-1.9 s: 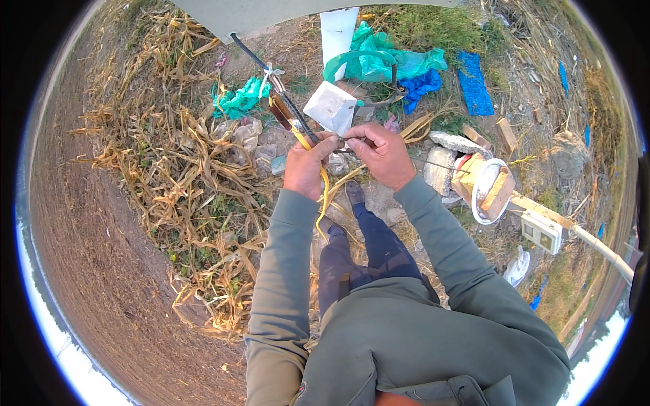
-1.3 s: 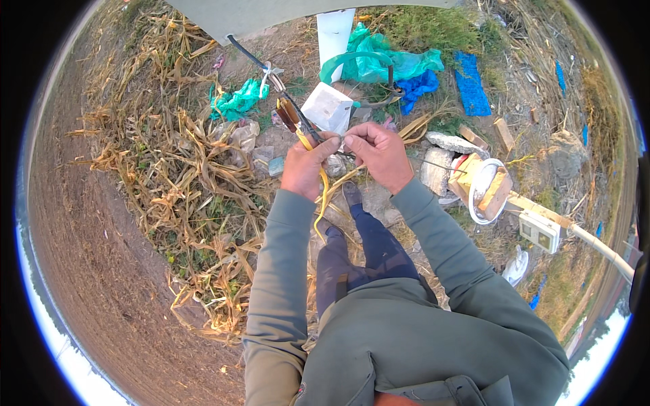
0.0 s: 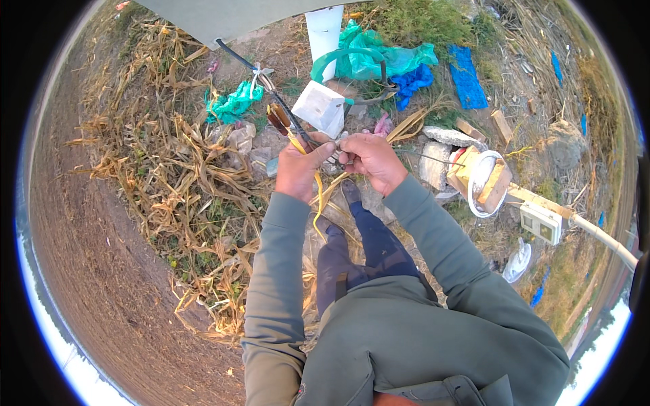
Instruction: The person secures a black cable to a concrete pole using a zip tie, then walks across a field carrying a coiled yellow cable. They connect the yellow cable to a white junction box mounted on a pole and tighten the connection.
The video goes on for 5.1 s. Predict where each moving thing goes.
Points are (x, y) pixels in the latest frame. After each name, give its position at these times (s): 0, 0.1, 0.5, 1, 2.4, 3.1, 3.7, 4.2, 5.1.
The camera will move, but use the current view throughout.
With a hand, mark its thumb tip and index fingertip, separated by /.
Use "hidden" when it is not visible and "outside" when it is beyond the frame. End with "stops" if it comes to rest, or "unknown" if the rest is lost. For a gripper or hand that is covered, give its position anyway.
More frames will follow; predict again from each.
brown-handled tool with yellow cord: (285, 128) (284, 129) (290, 124) (289, 126) (278, 133) (283, 150) (291, 146) (293, 141) (293, 141)
thin black wire: (400, 150) (401, 153) (398, 149) (400, 154) (411, 155) (413, 152) (408, 146) stops
left hand: (331, 150)/(325, 142) (329, 149)/(324, 142) (329, 141)/(324, 135) (331, 145)/(326, 139) (312, 140)/(309, 134) (310, 148)/(310, 142) (310, 138)/(312, 136) (321, 139)/(320, 136) (319, 135)/(319, 134)
right hand: (345, 142)/(339, 143) (343, 143)/(338, 143) (336, 157)/(339, 150) (343, 146)/(345, 153) (329, 151)/(331, 150) (325, 145)/(329, 143) (340, 145)/(342, 141) (337, 140)/(338, 139) (335, 141)/(334, 130)

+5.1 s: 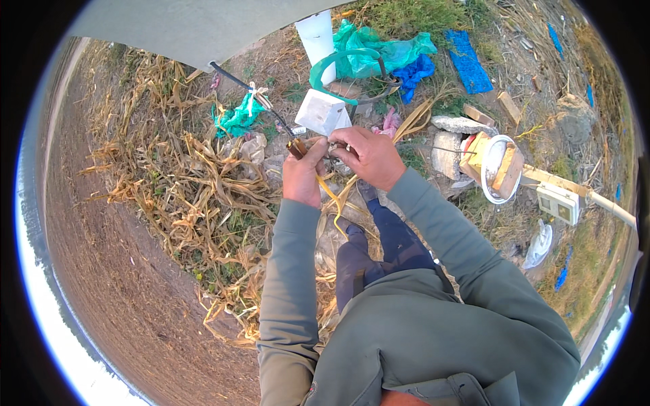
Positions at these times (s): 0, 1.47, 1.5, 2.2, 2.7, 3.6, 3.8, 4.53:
brown-handled tool with yellow cord: (299, 151) (286, 147) (279, 150) (299, 159) (296, 166) (307, 162) (305, 163) (295, 152)
thick black cable: (270, 108) (264, 110) (258, 112) (274, 113) (273, 112) (276, 111) (275, 110) (270, 112)
thin black wire: (408, 144) (404, 144) (399, 145) (408, 151) (407, 159) stops
left hand: (323, 143)/(323, 141) (309, 133)/(310, 134) (307, 132)/(307, 133) (328, 168)/(327, 164) (319, 163)/(324, 163) (321, 149)/(320, 145) (326, 153)/(326, 150) (316, 146)/(318, 150)
right hand: (339, 147)/(337, 137) (331, 168)/(332, 172) (328, 177)/(329, 179) (347, 156)/(346, 148) (339, 160)/(337, 153) (336, 157)/(333, 157) (339, 158)/(337, 158) (330, 157)/(330, 159)

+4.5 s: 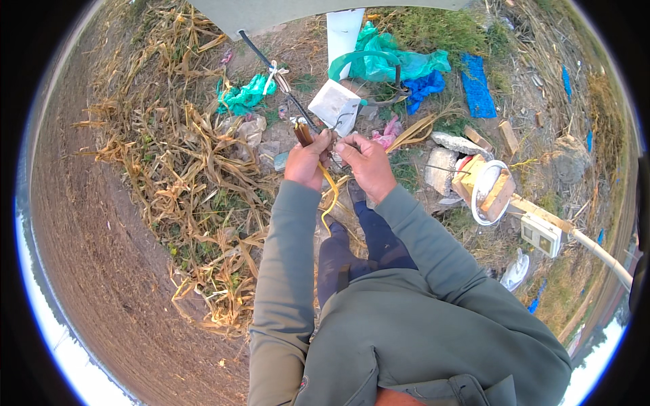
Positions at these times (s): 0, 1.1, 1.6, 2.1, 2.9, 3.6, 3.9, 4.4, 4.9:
thin black wire: (408, 162) (409, 163) (412, 159) (411, 157) (412, 155) (414, 157) (414, 153) stops
left hand: (326, 134)/(328, 139) (337, 144)/(333, 129) (335, 138)/(327, 130) (333, 141)/(329, 137) (334, 134)/(331, 128) (333, 129)/(331, 127) (333, 133)/(331, 132) (335, 138)/(332, 138) (330, 133)/(329, 133)
right hand: (339, 147)/(338, 150) (348, 140)/(346, 141) (347, 143)/(345, 147) (343, 148)/(342, 152) (346, 138)/(347, 135) (352, 131)/(349, 130) (350, 140)/(354, 136) (343, 140)/(344, 139) (344, 140)/(346, 134)

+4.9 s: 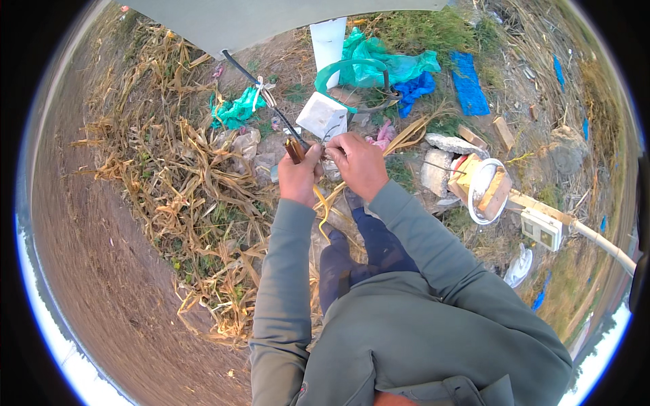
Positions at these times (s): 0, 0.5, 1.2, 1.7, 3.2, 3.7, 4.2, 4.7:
brown-handled tool with yellow cord: (296, 152) (297, 158) (303, 153) (305, 156) (309, 156) (304, 166) (299, 170) (300, 174)
thin black wire: (404, 159) (399, 162) (400, 151) (403, 168) (399, 157) (396, 164) (392, 159) (386, 159)
left hand: (318, 147)/(317, 146) (320, 161)/(318, 160) (322, 147)/(320, 148) (326, 158)/(321, 155) (330, 156)/(327, 150) (323, 164)/(325, 161) (320, 172)/(319, 175) (320, 170)/(321, 168)
right hand: (332, 152)/(334, 147) (334, 151)/(331, 157) (338, 157)/(339, 151) (341, 155)/(341, 150) (335, 162)/(336, 160) (337, 169)/(338, 167) (336, 171)/(339, 168) (326, 177)/(328, 175)

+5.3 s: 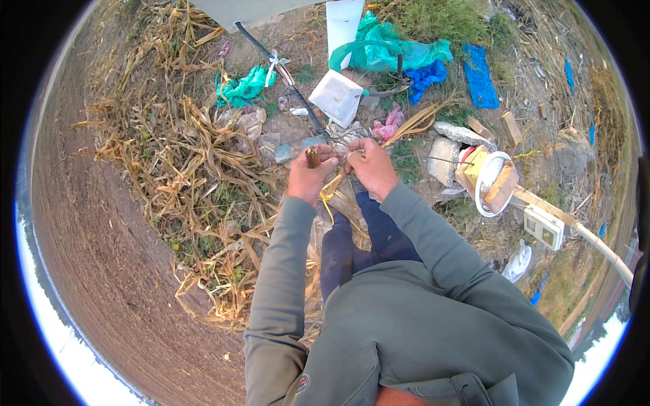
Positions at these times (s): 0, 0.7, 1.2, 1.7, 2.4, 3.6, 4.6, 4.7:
brown-handled tool with yellow cord: (313, 158) (309, 146) (287, 137) (278, 155) (285, 159) (283, 158) (306, 152) (308, 150)
thick black cable: (292, 87) (291, 88) (281, 84) (281, 87) (284, 88) (284, 88) (295, 74) (297, 75)
thin black wire: (408, 153) (406, 146) (440, 166) (446, 142) stops
left hand: (335, 158)/(331, 147) (325, 141)/(327, 146) (305, 130)/(311, 136) (303, 144)/(308, 141) (305, 150)/(308, 154) (298, 140)/(302, 146) (319, 154)/(312, 146) (318, 152)/(311, 143)
right hand: (348, 157)/(350, 149) (342, 164)/(344, 156) (397, 145)/(397, 144) (412, 130)/(411, 127) (327, 144)/(328, 145) (303, 138)/(302, 151) (335, 124)/(329, 121) (338, 124)/(332, 120)

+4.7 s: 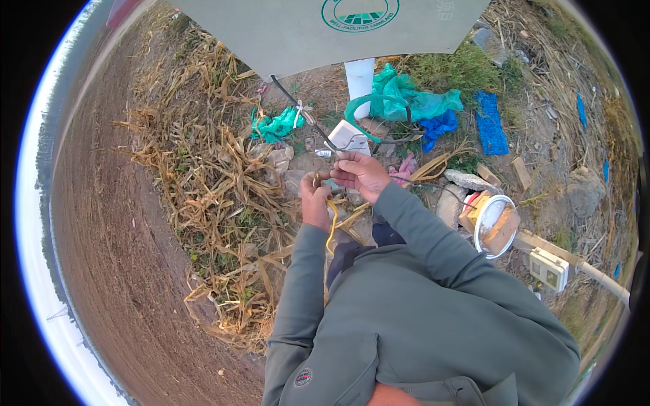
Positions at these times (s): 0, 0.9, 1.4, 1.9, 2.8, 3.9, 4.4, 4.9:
brown-handled tool with yellow cord: (317, 183) (335, 181) (340, 188) (339, 188) (337, 188) (336, 179) (337, 182) (342, 201)
left hand: (325, 186)/(321, 178) (335, 186)/(336, 183) (333, 191)/(341, 191) (337, 190)/(341, 187) (346, 187)/(349, 187) (346, 173)/(345, 170) (347, 174)/(350, 175) (345, 168)/(349, 172)
right hand: (342, 164)/(338, 161) (343, 170)/(343, 171) (346, 172)/(347, 175) (340, 168)/(349, 176) (352, 178)/(346, 178) (350, 170)/(352, 166) (354, 167)/(363, 178) (355, 177)/(349, 171)

